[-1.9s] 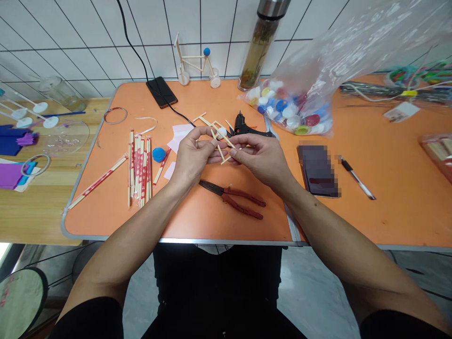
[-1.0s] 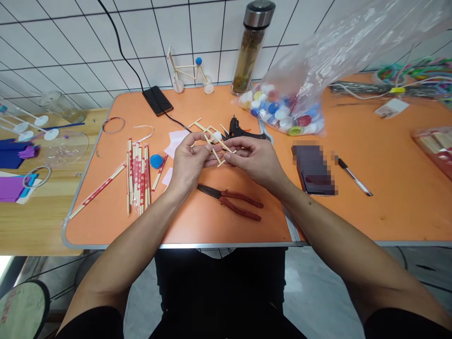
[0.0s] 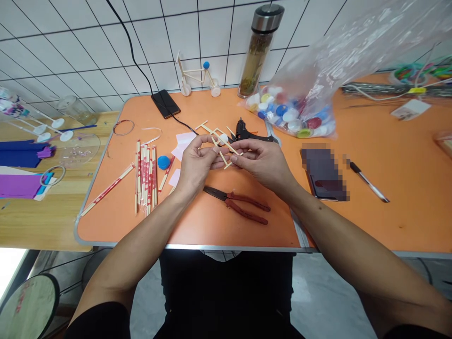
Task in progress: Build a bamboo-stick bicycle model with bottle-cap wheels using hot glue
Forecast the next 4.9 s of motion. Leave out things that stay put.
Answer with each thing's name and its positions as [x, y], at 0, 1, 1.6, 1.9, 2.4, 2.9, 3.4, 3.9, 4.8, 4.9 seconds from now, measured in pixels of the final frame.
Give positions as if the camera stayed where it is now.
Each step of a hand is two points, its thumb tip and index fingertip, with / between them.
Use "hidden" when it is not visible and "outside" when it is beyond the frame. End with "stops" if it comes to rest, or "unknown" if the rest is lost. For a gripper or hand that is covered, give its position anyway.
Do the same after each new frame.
short bamboo stick: [220, 151] [220, 151] [220, 152] [220, 151] [220, 151] [220, 151] [220, 151] [220, 152] [217, 163] [226, 169]
left hand: [226, 144]/[214, 142] [227, 143]/[215, 142] [226, 144]/[216, 142] [225, 144]/[216, 141] [224, 145]/[215, 142] [223, 145]/[215, 141] [224, 145]/[215, 141] [225, 145]/[215, 142] [216, 157]/[214, 152] [212, 154]/[212, 148]

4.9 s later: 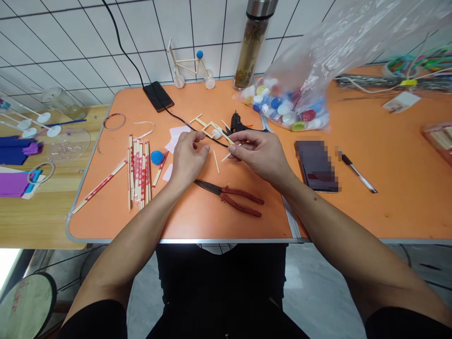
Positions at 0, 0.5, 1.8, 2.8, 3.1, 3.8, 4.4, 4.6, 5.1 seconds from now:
red-handled pliers: [228, 194] [228, 194] [228, 194] [228, 195] [244, 202] [225, 148] [221, 152] [235, 140] [232, 144]
T-shaped bamboo stick piece: [228, 138] [227, 137] [232, 124] [179, 134] [174, 131] [209, 163] stops
left hand: [206, 148]/[206, 142] [225, 155]/[223, 159] [218, 136]/[211, 139] [177, 111]/[174, 116] [175, 110]/[172, 116] [210, 135]/[202, 140] [208, 133]/[203, 138] [210, 133]/[203, 139] [212, 136]/[204, 141]
right hand: [222, 148]/[225, 143] [221, 146]/[225, 140] [227, 138]/[231, 143] [234, 202]/[235, 190] [248, 205]/[245, 208] [230, 156]/[228, 157] [224, 158]/[229, 155] [244, 143]/[234, 139] [227, 154]/[225, 156]

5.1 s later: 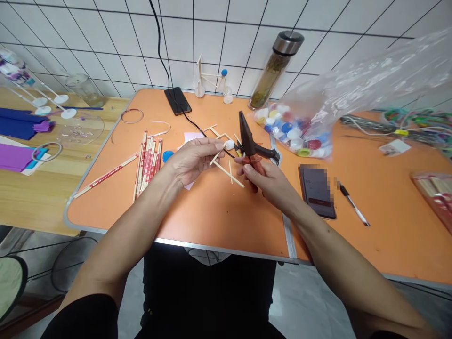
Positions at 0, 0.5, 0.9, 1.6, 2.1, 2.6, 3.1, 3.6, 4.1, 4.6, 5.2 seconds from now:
red-handled pliers: [251, 156] [240, 163] [241, 165] [240, 166] [242, 167] [243, 166] [245, 162] [229, 196] stops
short bamboo stick: [231, 171] [231, 171] [231, 171] [231, 171] [231, 171] [231, 171] [231, 171] [231, 171] [236, 163] [241, 153] [234, 162]
left hand: [231, 145]/[222, 149] [233, 155]/[227, 157] [231, 154]/[225, 157] [231, 159]/[226, 161] [233, 160]/[226, 160] [232, 160]/[226, 160] [238, 153]/[225, 156] [228, 145]/[219, 148] [229, 149]/[219, 152] [233, 152]/[223, 154] [229, 156]/[227, 153]
right hand: [240, 164]/[236, 167] [234, 174]/[231, 172] [238, 172]/[233, 166] [236, 174]/[233, 159] [239, 172]/[243, 177] [238, 173]/[247, 177] [242, 169]/[244, 172] [230, 208]/[234, 199] [235, 176]/[235, 180] [242, 167]/[239, 158] [234, 172]/[234, 173]

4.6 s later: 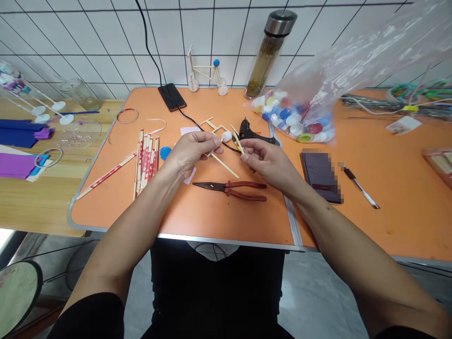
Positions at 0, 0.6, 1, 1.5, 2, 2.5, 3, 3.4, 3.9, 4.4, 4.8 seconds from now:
short bamboo stick: [239, 143] [231, 154] stops
left hand: [229, 142]/[219, 145] [226, 147]/[224, 145] stops
right hand: [240, 158]/[237, 149] [232, 162]/[232, 164] [231, 163]/[230, 165] [232, 163]/[234, 168] [228, 164]/[232, 169] [228, 165]/[232, 170] [228, 165]/[231, 170] [226, 165]/[230, 169] [227, 165]/[231, 170] [229, 164]/[232, 169] [230, 163]/[232, 169]

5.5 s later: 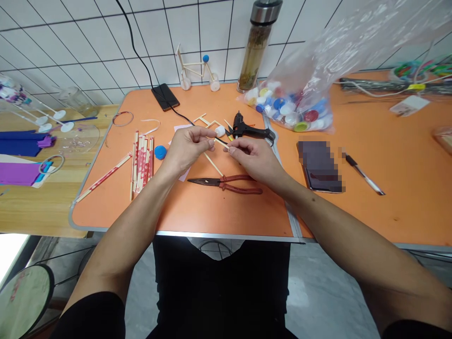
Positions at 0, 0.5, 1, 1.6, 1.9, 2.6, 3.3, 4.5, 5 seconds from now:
red-handled pliers: [226, 184] [226, 184] [226, 184] [226, 184] [228, 183] [235, 191] [239, 187] stops
T-shaped bamboo stick piece: [213, 164] [215, 172] [191, 112] [188, 111] [188, 108] [187, 108] [191, 114] [228, 119] [233, 117]
short bamboo stick: [224, 143] [227, 144] [205, 136] [207, 129] [208, 127] [207, 125] [213, 139] [203, 117] [202, 137]
left hand: [217, 144]/[216, 137] [221, 152]/[223, 148] [198, 115]/[194, 120] [197, 112]/[194, 119] [194, 113]/[192, 118] [192, 109]/[188, 115] [200, 124]/[195, 128] [206, 135]/[204, 132] [202, 143]/[205, 136]
right hand: [228, 149]/[226, 155] [235, 141]/[225, 143] [238, 130]/[238, 122] [216, 189]/[218, 181] [222, 183]/[224, 182] [228, 187]/[230, 192] [183, 144]/[207, 138] [225, 141]/[227, 142] [231, 137]/[234, 140]

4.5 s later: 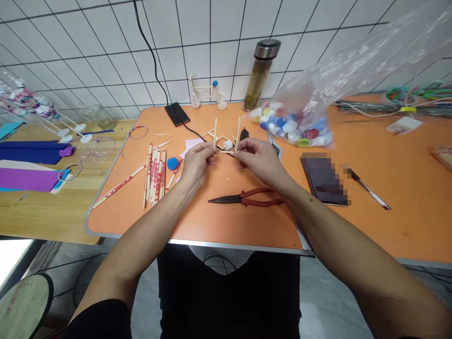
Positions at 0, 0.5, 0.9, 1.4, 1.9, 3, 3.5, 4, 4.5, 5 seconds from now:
T-shaped bamboo stick piece: [238, 136] [242, 134] [242, 134] [234, 137] [231, 140] stops
short bamboo stick: [215, 133] [213, 150] [217, 161] [213, 142] [214, 139] [217, 143] stops
left hand: [217, 148]/[215, 146] [213, 156]/[215, 149] [212, 167]/[210, 167] [213, 147]/[210, 147] [221, 145]/[215, 147] [228, 147]/[219, 149] stops
right hand: [235, 155]/[237, 155] [240, 151]/[244, 153] [238, 150]/[244, 151] [235, 152]/[239, 151] [232, 156]/[235, 151] [228, 153]/[233, 150] stops

